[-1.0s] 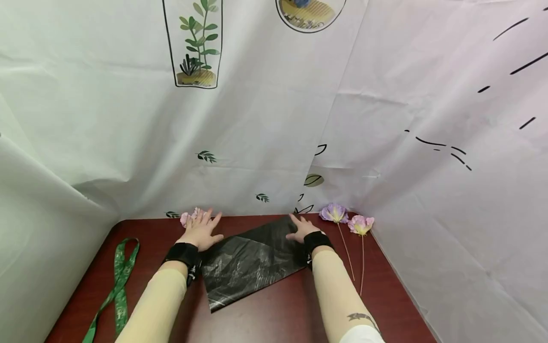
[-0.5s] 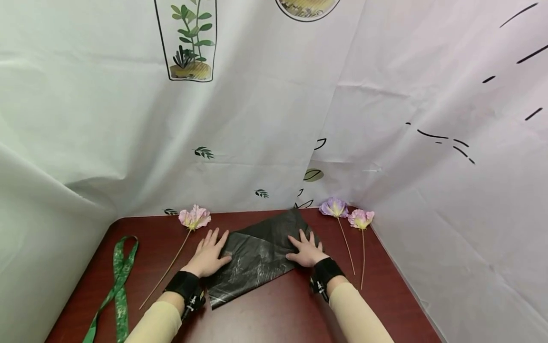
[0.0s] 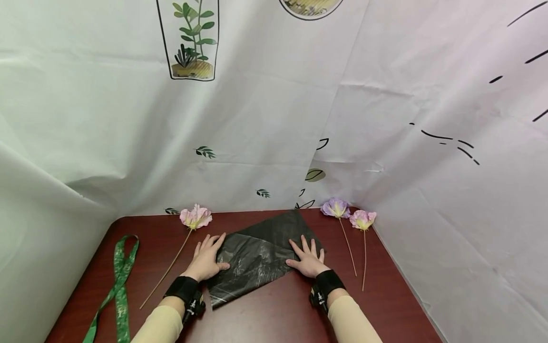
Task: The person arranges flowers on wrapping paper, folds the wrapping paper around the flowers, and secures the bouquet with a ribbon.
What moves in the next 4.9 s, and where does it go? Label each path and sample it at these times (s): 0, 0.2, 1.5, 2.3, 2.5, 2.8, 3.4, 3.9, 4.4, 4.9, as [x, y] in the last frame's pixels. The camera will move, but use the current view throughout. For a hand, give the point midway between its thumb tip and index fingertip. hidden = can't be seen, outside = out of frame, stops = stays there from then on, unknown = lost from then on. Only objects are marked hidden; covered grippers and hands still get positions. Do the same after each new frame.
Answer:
black wrapping paper: [259, 256] [259, 256] [259, 256] [259, 256] [259, 255] [258, 254] [266, 256] [262, 249] [267, 260] [279, 258]
left hand: [226, 252] [226, 253] [227, 249] [227, 241] [227, 240] [230, 245] [266, 260] [283, 278] [254, 264] [240, 270]

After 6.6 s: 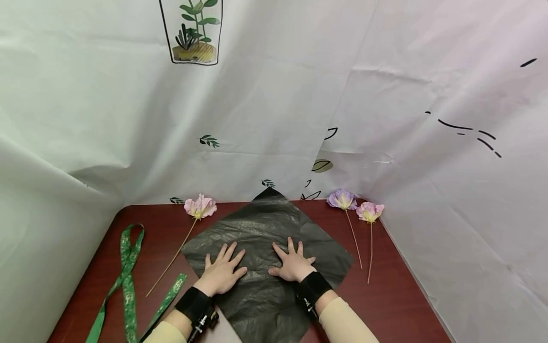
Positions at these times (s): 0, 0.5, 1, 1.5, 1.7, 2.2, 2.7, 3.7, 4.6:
left hand: [245, 263] [254, 245] [262, 230] [253, 216] [238, 215] [234, 213] [247, 227] unknown
right hand: [272, 260] [272, 258] [270, 256] [271, 257] [271, 257] [270, 257] [269, 246] [289, 250] [292, 249]

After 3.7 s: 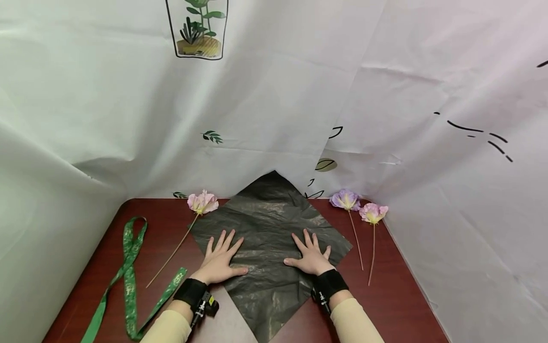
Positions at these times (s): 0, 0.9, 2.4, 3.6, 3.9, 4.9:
pink and yellow flower: [373, 217] [373, 217] [373, 218] [278, 199] [276, 200] [283, 199]
right hand: [290, 249] [293, 247] [380, 247] [281, 230] stops

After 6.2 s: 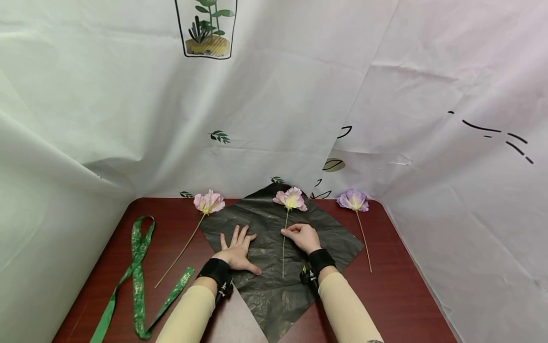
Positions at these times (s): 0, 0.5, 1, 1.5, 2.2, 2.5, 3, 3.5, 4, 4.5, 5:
right hand: [285, 233] [284, 234] [285, 233] [286, 233] [296, 250] stops

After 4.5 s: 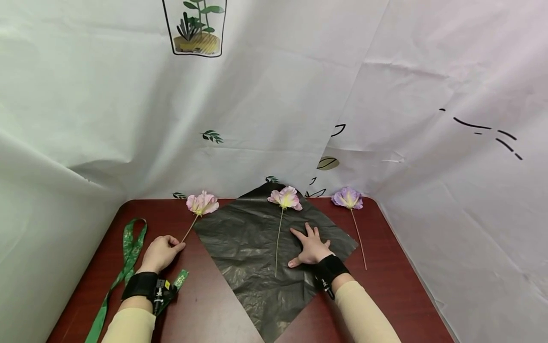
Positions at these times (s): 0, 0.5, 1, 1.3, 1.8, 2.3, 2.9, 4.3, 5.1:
pale pink flower: [201, 207] [200, 207] [195, 205] [193, 201] [217, 180] [254, 189] [255, 200] [269, 194] [267, 199]
left hand: [178, 249] [178, 248] [176, 247] [177, 244] [209, 225] [251, 233] [263, 243] [274, 233] [275, 234]

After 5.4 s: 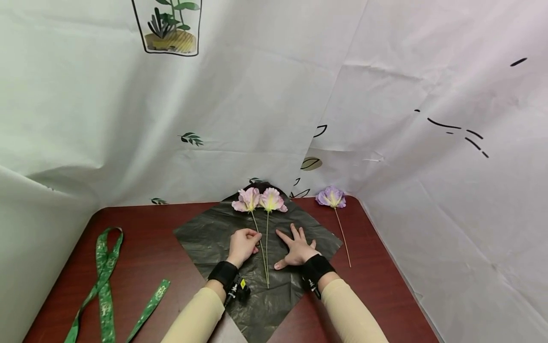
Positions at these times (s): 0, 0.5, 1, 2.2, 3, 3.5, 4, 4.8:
left hand: [260, 238] [262, 237] [261, 235] [260, 230] [259, 233] [247, 235] [247, 264] [248, 266]

